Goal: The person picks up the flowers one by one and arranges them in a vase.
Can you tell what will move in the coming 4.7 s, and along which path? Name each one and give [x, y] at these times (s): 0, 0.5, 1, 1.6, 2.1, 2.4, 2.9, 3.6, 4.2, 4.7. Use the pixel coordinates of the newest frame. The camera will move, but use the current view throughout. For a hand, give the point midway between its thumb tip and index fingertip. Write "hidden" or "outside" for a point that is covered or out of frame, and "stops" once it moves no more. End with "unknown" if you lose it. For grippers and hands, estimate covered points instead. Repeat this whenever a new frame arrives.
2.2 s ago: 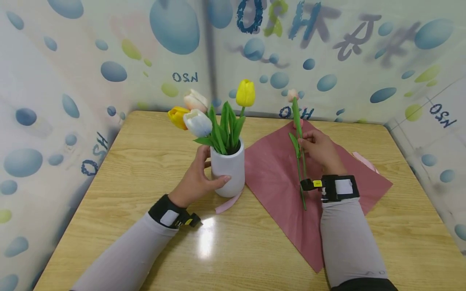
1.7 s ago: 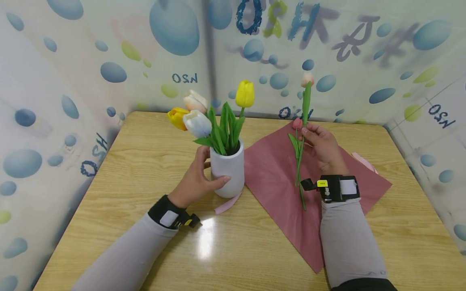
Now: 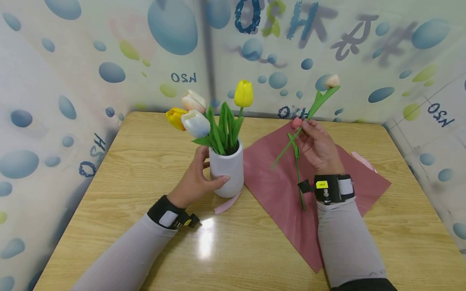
cream-white tulip: [313, 111] [315, 109] [317, 106] [318, 89] [304, 86] [275, 95] [259, 104] [235, 124] [244, 136] [245, 136]
right hand: [301, 123] [299, 117] [296, 114] [284, 108] [262, 114] [245, 127] [235, 134] [227, 148] [227, 148] [239, 148]

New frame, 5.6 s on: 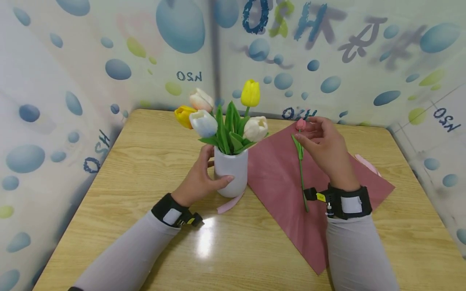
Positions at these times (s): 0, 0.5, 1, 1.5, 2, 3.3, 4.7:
deep pink tulip: [301, 155] [301, 155] [301, 155] [301, 154] [302, 154] [304, 151] [299, 133]
right hand: [298, 128] [297, 150] [298, 166] [296, 169] [298, 167] [302, 164] [298, 146]

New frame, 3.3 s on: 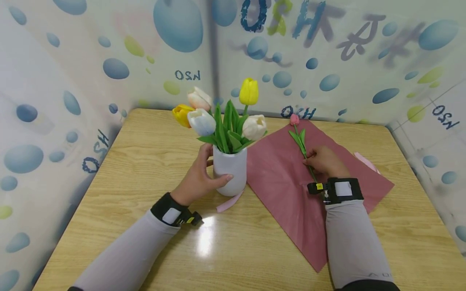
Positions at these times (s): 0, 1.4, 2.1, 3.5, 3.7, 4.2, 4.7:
deep pink tulip: [303, 150] [298, 131] [312, 117] [319, 107] [318, 103] [323, 87] [305, 71]
right hand: [301, 163] [297, 145] [306, 130] [305, 113] [302, 110] [298, 102] [275, 102]

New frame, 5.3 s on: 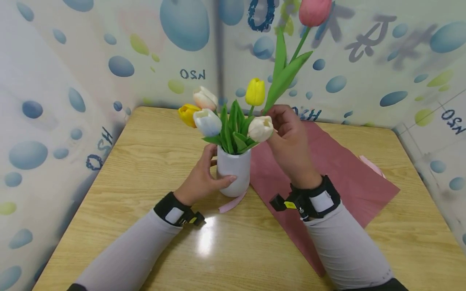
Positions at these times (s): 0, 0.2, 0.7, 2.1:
deep pink tulip: [281, 84] [276, 87] [261, 104] [262, 113]
right hand: [256, 119] [253, 124] [244, 129] [250, 145]

